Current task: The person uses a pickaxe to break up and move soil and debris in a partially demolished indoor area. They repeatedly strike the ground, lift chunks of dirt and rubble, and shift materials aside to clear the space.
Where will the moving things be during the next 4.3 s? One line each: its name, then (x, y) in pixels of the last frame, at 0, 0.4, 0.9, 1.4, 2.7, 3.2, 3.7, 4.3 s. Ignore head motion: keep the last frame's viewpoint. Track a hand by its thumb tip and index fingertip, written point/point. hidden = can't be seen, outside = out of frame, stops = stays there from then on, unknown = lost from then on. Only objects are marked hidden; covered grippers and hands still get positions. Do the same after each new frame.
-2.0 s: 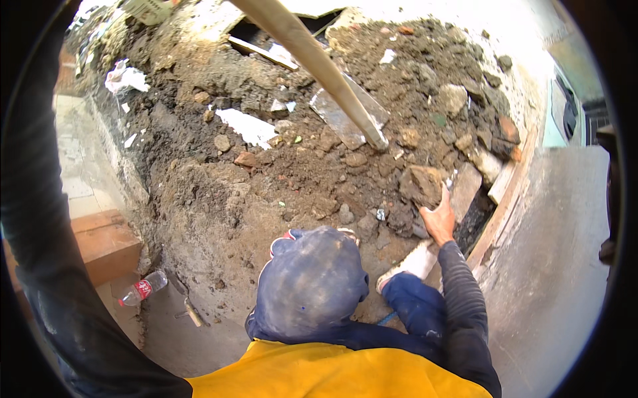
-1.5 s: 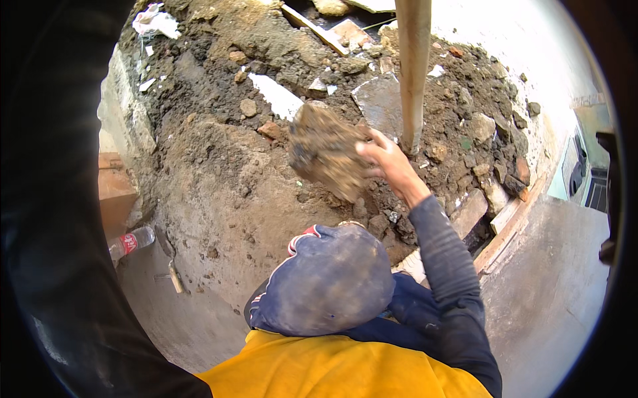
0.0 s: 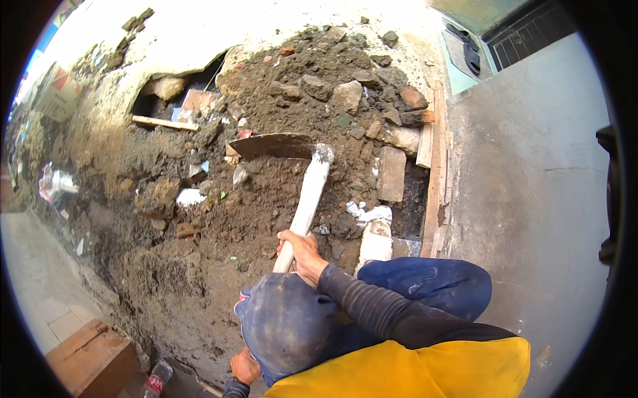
hoe with wooden handle: (305, 209) (326, 149) (334, 205) (288, 182) (281, 207) (292, 223) (310, 205) (329, 208)
pale grey rock: (346, 97) (346, 97) (336, 161) (343, 175) (344, 178) (222, 162) (175, 217) (175, 217)
left hand: (264, 357)/(254, 349) (279, 235)/(270, 224) (244, 322)/(240, 314) (217, 311)/(213, 303) (254, 319)/(245, 309) (267, 315)/(259, 307) (279, 314)/(273, 297) (158, 212)/(151, 220)
right hand: (279, 234)/(284, 238) (335, 115)/(335, 122) (305, 215)/(312, 218) (367, 187)/(360, 189) (348, 177)/(347, 175) (237, 206)/(239, 143) (310, 182)/(314, 183) (317, 194)/(328, 192)

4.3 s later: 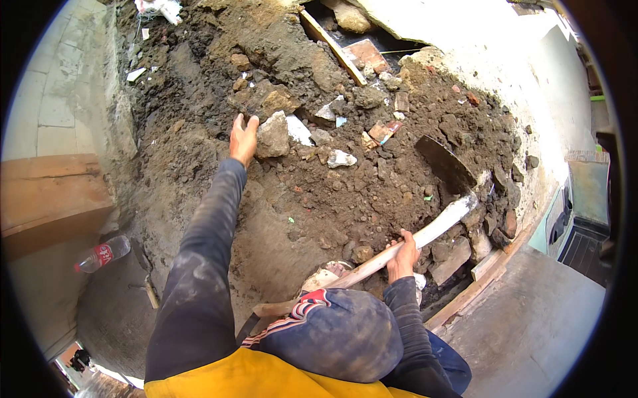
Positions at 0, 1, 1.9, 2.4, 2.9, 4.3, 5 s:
hoe with wooden handle: (399, 249) (238, 198) (244, 157) (247, 198) (186, 152) (472, 207) (433, 137)
left hand: (257, 116)/(237, 114) (251, 344)/(241, 337) (252, 317)/(241, 309) (263, 322)/(253, 313) (239, 277)/(225, 270) (313, 241)/(310, 225) (302, 201)/(294, 179)
right hand: (403, 231)/(408, 235) (220, 223)/(227, 225) (214, 190)/(222, 192) (233, 203)/(238, 203) (107, 115)/(135, 119) (476, 207)/(462, 205) (497, 246)/(508, 233)

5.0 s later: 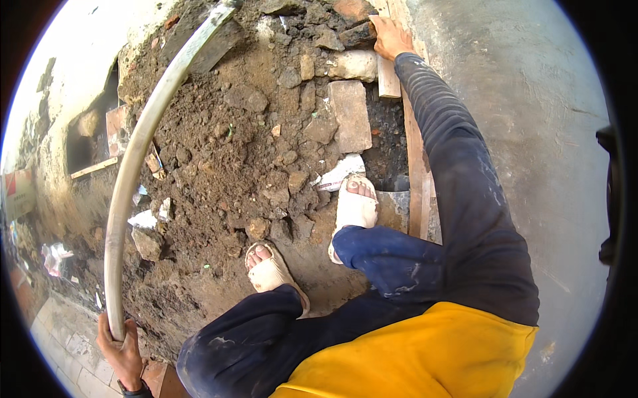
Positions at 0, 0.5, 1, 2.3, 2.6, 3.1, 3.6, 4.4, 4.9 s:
hoe with wooden handle: (143, 134) (128, 149) (121, 136) (133, 142) (114, 162) (39, 249) (138, 204) (384, 88) outside
blackened orange brick piece: (359, 35) (373, 106) (351, 177) stops
reddish brick chunk: (353, 9) hidden hidden (358, 14) (359, 8) (226, 145) (142, 221) stops
left hand: (125, 319)/(115, 315) (89, 311)/(68, 293) (75, 304)/(52, 282) (74, 330)/(49, 302) (76, 333)/(49, 300) (50, 293)/(45, 287) (137, 328)/(117, 320) outside (215, 56)/(197, 41)
right hand: (379, 39)/(372, 16) (377, 109)/(387, 89) (362, 181)/(373, 166) (360, 14)/(363, 22) (360, 8)/(371, 8) (201, 145)/(216, 138) (226, 115)/(185, 143) (334, 87)/(339, 109) outside

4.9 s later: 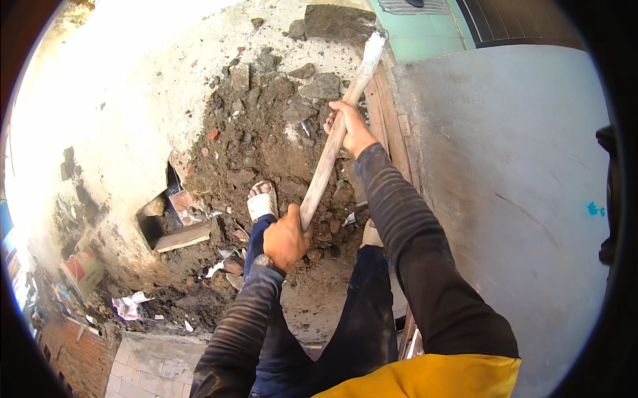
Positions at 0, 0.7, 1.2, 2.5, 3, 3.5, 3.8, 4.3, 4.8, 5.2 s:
hoe with wooden handle: (336, 137) (315, 263) (370, 138) (336, 168) (344, 170) (283, 129) (287, 188) (306, 227) (300, 287) (312, 310)
left hand: (308, 229)/(294, 219) (285, 370)/(271, 359) (363, 250)/(355, 237) (336, 281)/(320, 272) (328, 299)/(314, 287) (280, 221)/(267, 209) (308, 296)/(295, 285) (322, 306)/(312, 295) (309, 358)/(303, 348) (305, 377)/(297, 372)
right hand: (331, 104)/(334, 109) (295, 265)/(300, 269) (356, 129)/(372, 121) (327, 163)/(331, 167) (324, 185)/(330, 187) (276, 116)/(286, 117) (278, 193)/(293, 188) (295, 215)/(299, 212) (293, 284)/(299, 279) (300, 313)/(303, 314)

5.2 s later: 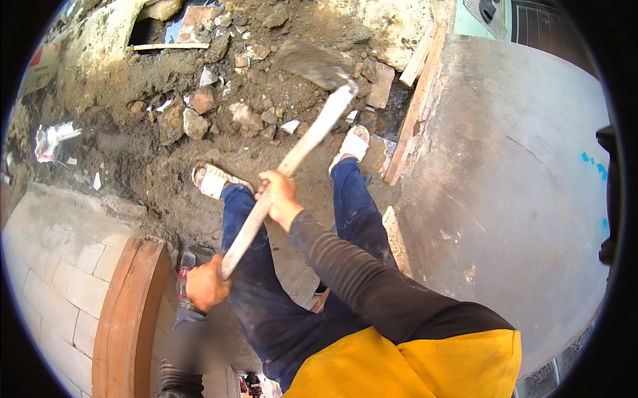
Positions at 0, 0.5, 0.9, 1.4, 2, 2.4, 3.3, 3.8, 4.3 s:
hoe with wooden handle: (291, 164) (276, 178) (292, 182) (264, 184) (285, 192) (190, 192) (196, 188) (227, 165) (253, 175)
left hand: (231, 277)/(223, 263) (213, 270)/(207, 254) (221, 281)/(215, 266) (198, 273)/(191, 258) (217, 250)/(212, 237) (145, 276)/(141, 264) (149, 279)/(142, 271) (172, 252)/(166, 239) (184, 250)/(178, 237)
right hand: (266, 170)/(269, 174) (263, 174)/(263, 177) (270, 183)/(270, 187) (246, 181)/(247, 184) (291, 167)/(293, 172) (185, 190)/(191, 192) (182, 192)/(185, 197) (222, 159)/(223, 162) (246, 164)/(247, 169)

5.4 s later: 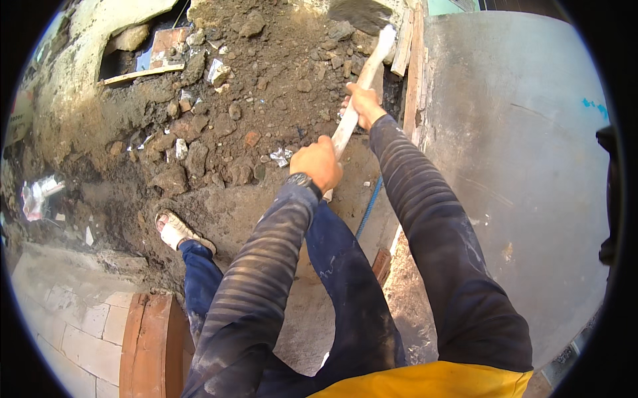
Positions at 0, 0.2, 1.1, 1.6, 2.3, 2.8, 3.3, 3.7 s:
hoe with wooden handle: (359, 95) (329, 137) (243, 226) (147, 234) outside (286, 50) (268, 138) (239, 60)
left hand: (329, 170)/(317, 157) (300, 241)/(284, 227) (187, 317)/(176, 304) (142, 354)/(131, 345) outside (309, 170)/(283, 168) (312, 341)/(287, 329) (283, 184)/(270, 183)
right hand: (344, 88)/(347, 93) (308, 146)/(319, 149) (240, 205)/(245, 211) (136, 248)/(142, 251) outside (270, 69)/(288, 75) (251, 151)/(261, 153) (230, 67)/(240, 70)

